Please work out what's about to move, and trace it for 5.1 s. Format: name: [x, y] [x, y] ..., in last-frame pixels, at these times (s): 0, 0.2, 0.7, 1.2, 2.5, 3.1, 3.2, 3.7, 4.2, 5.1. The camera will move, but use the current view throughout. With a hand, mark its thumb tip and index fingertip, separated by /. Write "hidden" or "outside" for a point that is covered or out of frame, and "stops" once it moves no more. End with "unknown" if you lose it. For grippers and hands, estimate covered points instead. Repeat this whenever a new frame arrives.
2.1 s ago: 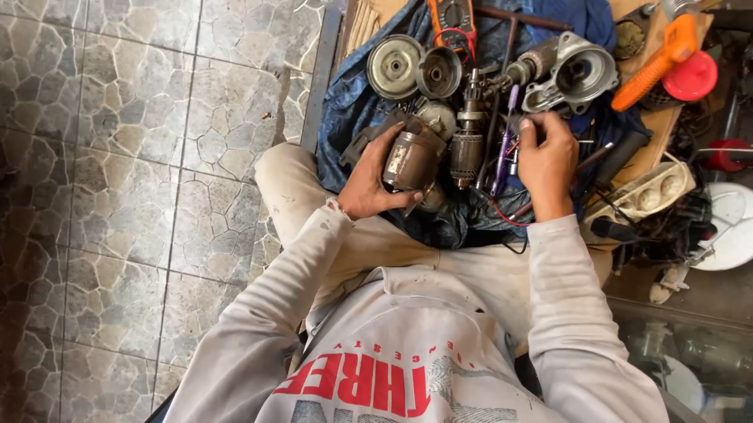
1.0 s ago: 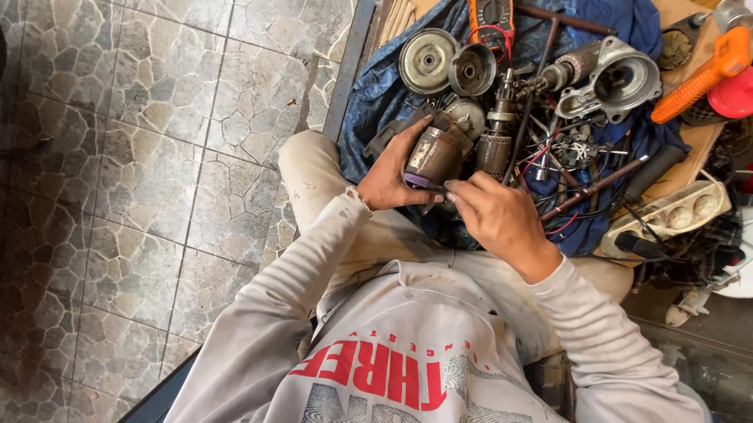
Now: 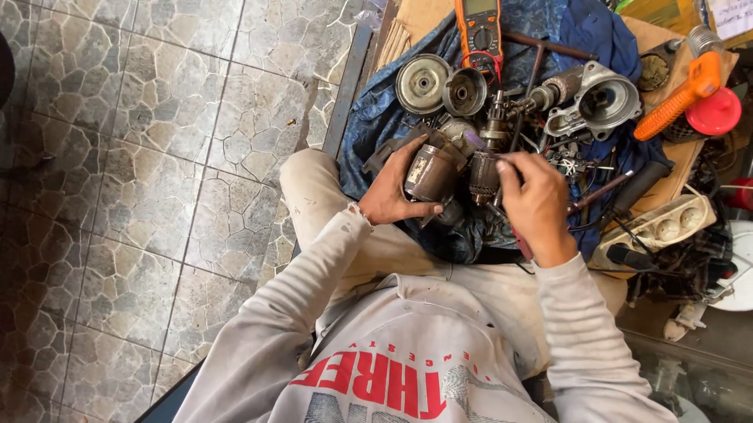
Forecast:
purple toothbrush: [499, 162] [464, 182] [453, 192] [490, 164] [489, 167] [477, 160] [456, 166] [466, 180] [487, 150] [546, 169]
red-handled scraper knife: [515, 233] [515, 233] [515, 233] [515, 233] [515, 233] [515, 233] hidden hidden hidden [514, 210]
right hand: [504, 165]/[500, 162] [463, 190]/[461, 189] [456, 198]/[455, 194] [491, 169]/[489, 170] [489, 174]/[486, 173] [481, 157]/[477, 160] [457, 176]/[458, 173] [474, 189]/[473, 189] [496, 158]/[496, 157] [505, 218]/[521, 203]

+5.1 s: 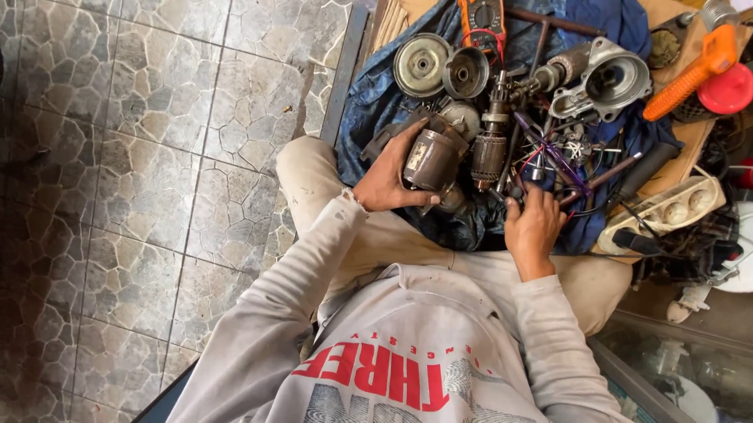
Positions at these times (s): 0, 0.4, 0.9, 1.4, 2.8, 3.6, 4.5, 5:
red-handled scraper knife: [516, 195] [514, 195] [482, 173] [481, 179] [484, 180] [479, 169] [482, 169] [485, 179]
right hand: [507, 204]/[524, 188] [501, 203]/[513, 178] [472, 174]/[468, 153] [453, 177]/[459, 167] [448, 173]/[455, 166] [445, 167]/[448, 161] [446, 165]/[452, 159] [450, 172]/[456, 163]

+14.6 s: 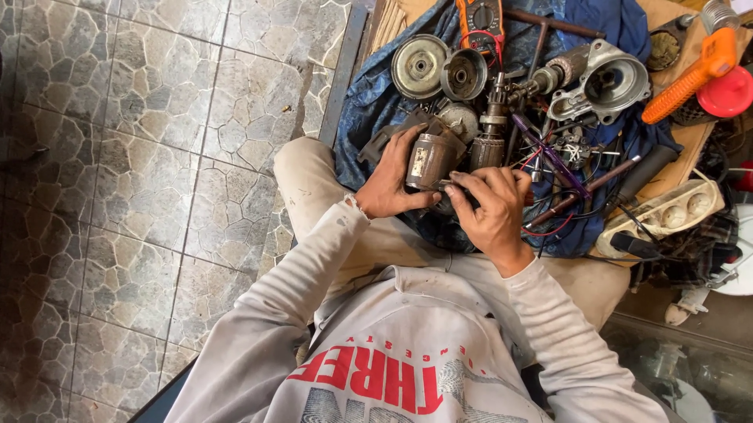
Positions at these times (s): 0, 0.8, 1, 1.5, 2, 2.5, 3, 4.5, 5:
red-handled scraper knife: [482, 190] [485, 183] [487, 169] [490, 167] [488, 170] [484, 181] [479, 187] [488, 161] [486, 163]
right hand: [446, 185]/[450, 177] [451, 176]/[456, 167] [452, 162]/[459, 153] [455, 156]/[462, 149] [451, 162]/[459, 152] [448, 172]/[454, 162] [443, 180]/[450, 171] [450, 152]/[459, 147] [448, 154]/[455, 149]

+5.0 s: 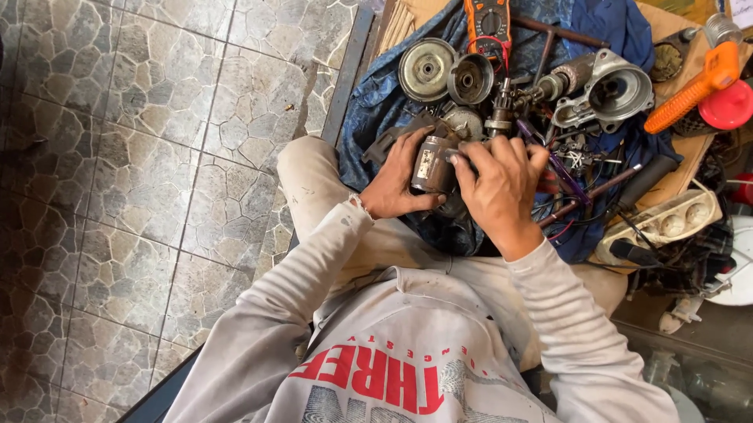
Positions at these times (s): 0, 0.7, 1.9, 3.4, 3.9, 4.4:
red-handled scraper knife: [492, 167] [491, 166] [486, 189] [496, 159] stops
right hand: [455, 157]/[462, 152] [454, 155]/[462, 150] [444, 184]/[454, 180] [455, 146]/[464, 142] [459, 144]/[468, 142] [460, 148]/[470, 145]

